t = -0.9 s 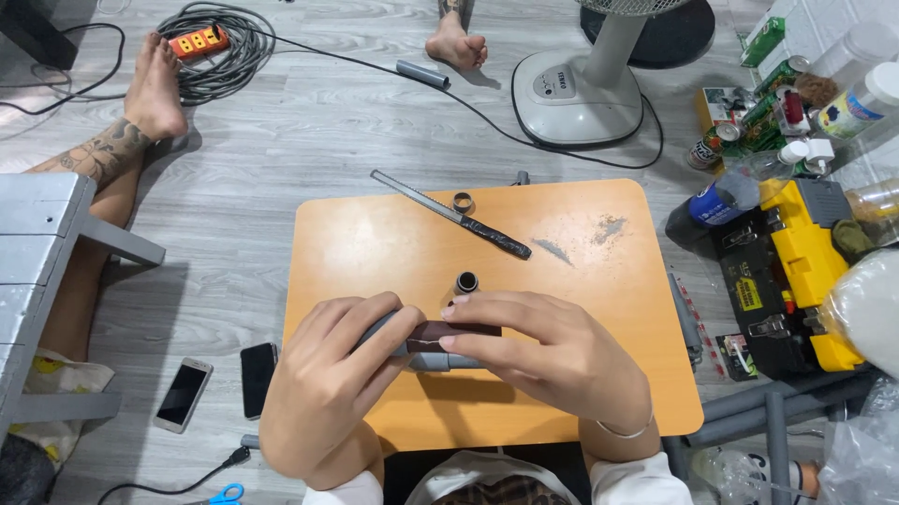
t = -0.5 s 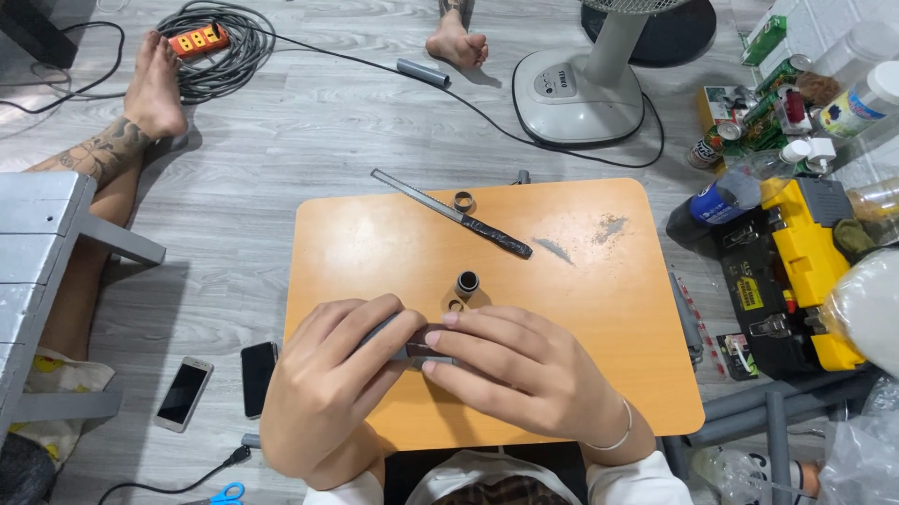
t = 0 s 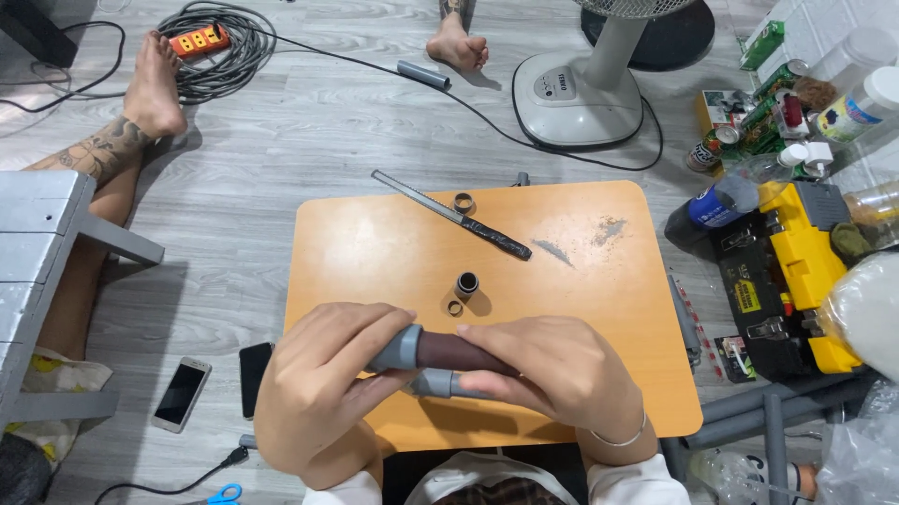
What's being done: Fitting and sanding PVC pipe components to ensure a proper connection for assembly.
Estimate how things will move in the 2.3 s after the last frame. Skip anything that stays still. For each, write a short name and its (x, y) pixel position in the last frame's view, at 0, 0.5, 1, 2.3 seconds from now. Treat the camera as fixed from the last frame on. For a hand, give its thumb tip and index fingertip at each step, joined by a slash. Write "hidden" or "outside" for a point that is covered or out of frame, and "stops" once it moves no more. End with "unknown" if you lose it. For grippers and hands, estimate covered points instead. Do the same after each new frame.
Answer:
dark maroon sandpaper: (461, 352) (463, 350) (476, 364) (457, 358)
right hand: (460, 377)/(470, 333) (478, 379)/(484, 335) (467, 413)/(484, 342) (473, 382)/(458, 352)

